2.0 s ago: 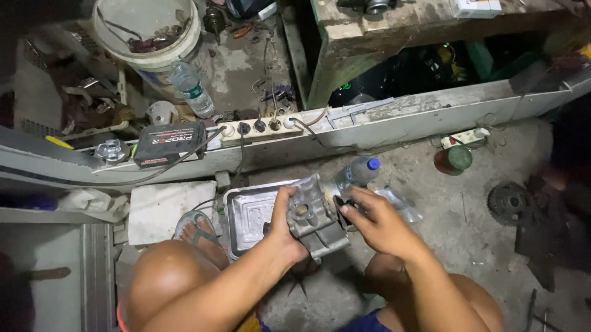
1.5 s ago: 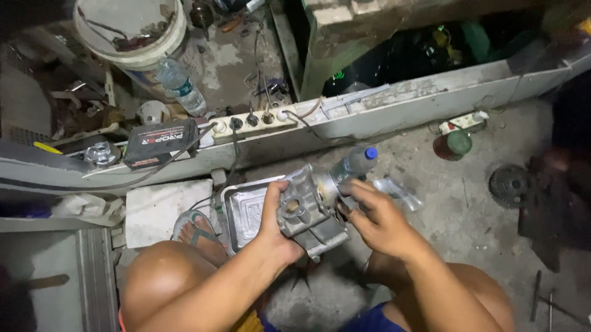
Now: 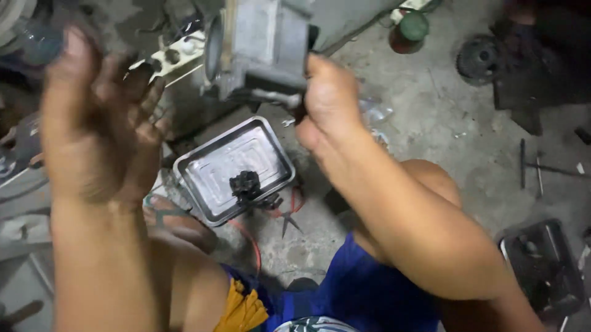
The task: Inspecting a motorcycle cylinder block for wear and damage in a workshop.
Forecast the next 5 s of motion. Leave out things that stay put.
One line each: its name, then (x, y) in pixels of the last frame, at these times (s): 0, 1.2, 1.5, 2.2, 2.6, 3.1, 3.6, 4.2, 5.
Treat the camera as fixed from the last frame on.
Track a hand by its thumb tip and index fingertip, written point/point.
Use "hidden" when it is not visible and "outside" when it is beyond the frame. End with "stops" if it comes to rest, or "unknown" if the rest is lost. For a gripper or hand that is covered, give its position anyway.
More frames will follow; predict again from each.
grey metal motorcycle cylinder block: (260, 48) (225, 78) (239, 83) (243, 86) (247, 81) (231, 76) (237, 85) (233, 117) (230, 114)
left hand: (68, 55)/(132, 48) (254, 79)/(237, 89) (267, 96)/(218, 98) (256, 112)/(203, 82) (259, 106)/(204, 84) (243, 98)/(200, 91) (258, 95)/(195, 98) (237, 109)/(245, 122) (251, 107)/(233, 125)
right hand: (305, 55)/(290, 59) (282, 79)/(277, 101) (284, 86)/(277, 100) (285, 96)/(272, 92) (284, 89)/(270, 96) (270, 85)/(262, 97) (275, 88)/(270, 100) (259, 108)/(266, 128) (259, 116)/(261, 121)

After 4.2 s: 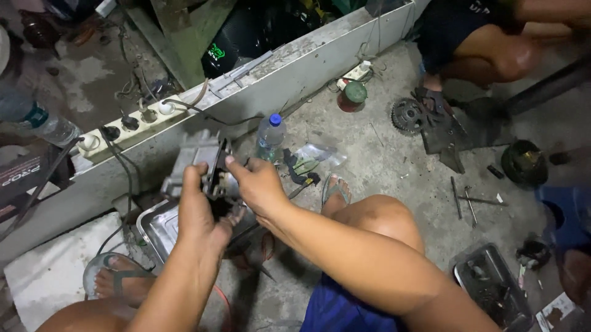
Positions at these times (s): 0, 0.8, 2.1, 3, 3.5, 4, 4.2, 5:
grey metal motorcycle cylinder block: (201, 168) (199, 165) (183, 168) stops
left hand: (205, 160)/(213, 172) (218, 158)/(201, 175) (196, 160)/(196, 171) (194, 163)/(193, 177) (193, 166)/(192, 177) (192, 162)/(191, 175) (194, 165)/(192, 178) (197, 162)/(194, 176)
right hand: (226, 159)/(233, 176) (226, 165)/(228, 170) (220, 175)/(224, 178) (220, 169)/(229, 165) (220, 178)/(224, 168) (223, 172)/(231, 160) stops

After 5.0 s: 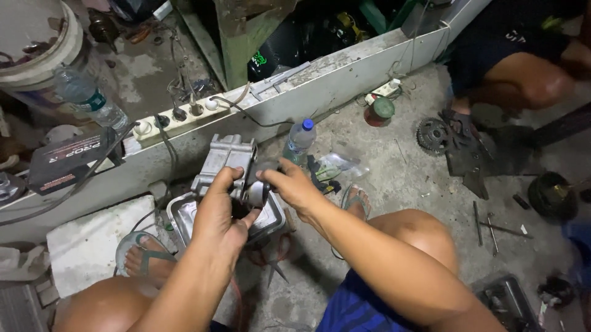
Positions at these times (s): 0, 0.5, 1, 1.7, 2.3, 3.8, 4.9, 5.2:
grey metal motorcycle cylinder block: (229, 168) (231, 170) (230, 168) (231, 167) (235, 169) (247, 169) (249, 159) (241, 152)
dark grey piece of sandpaper: (264, 170) (269, 172) (266, 175) (272, 176) (278, 172) (288, 170) (310, 158) (307, 161)
left hand: (244, 163)/(236, 176) (246, 164)/(238, 177) (246, 167)/(236, 178) (246, 166)/(233, 178) (251, 164)/(229, 180) (258, 165)/(238, 174) (254, 173)/(264, 168) (249, 168)/(254, 156)
right hand: (261, 174)/(265, 167) (264, 172)/(266, 170) (258, 187)/(264, 175) (255, 191)/(274, 162) (272, 182)/(273, 169) (268, 169)/(278, 166) (293, 153)/(306, 133) (289, 159)/(296, 159)

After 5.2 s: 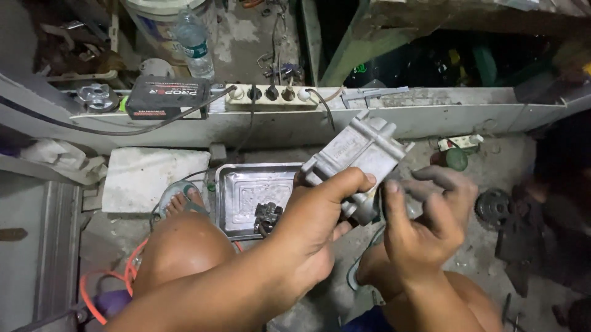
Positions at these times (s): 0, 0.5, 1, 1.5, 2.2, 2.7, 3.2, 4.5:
grey metal motorcycle cylinder block: (356, 161) (343, 160) (341, 160) (342, 163) (344, 163) (328, 154) (344, 145) (344, 129)
dark grey piece of sandpaper: (412, 196) (365, 205) (389, 212) (398, 204) (369, 197) (397, 162) (423, 156) (379, 196)
left hand: (362, 182)/(364, 170) (348, 175)/(353, 168) (345, 173)/(347, 169) (346, 177)/(350, 167) (345, 181)/(348, 169) (321, 160)/(328, 154) (307, 149)/(351, 140) (320, 154)/(350, 127)
right hand: (392, 185)/(399, 189) (347, 220)/(361, 192) (371, 201)/(369, 191) (384, 194)/(380, 183) (370, 211)/(368, 196) (417, 175)/(411, 165) (447, 165)/(444, 155) (380, 213)/(376, 177)

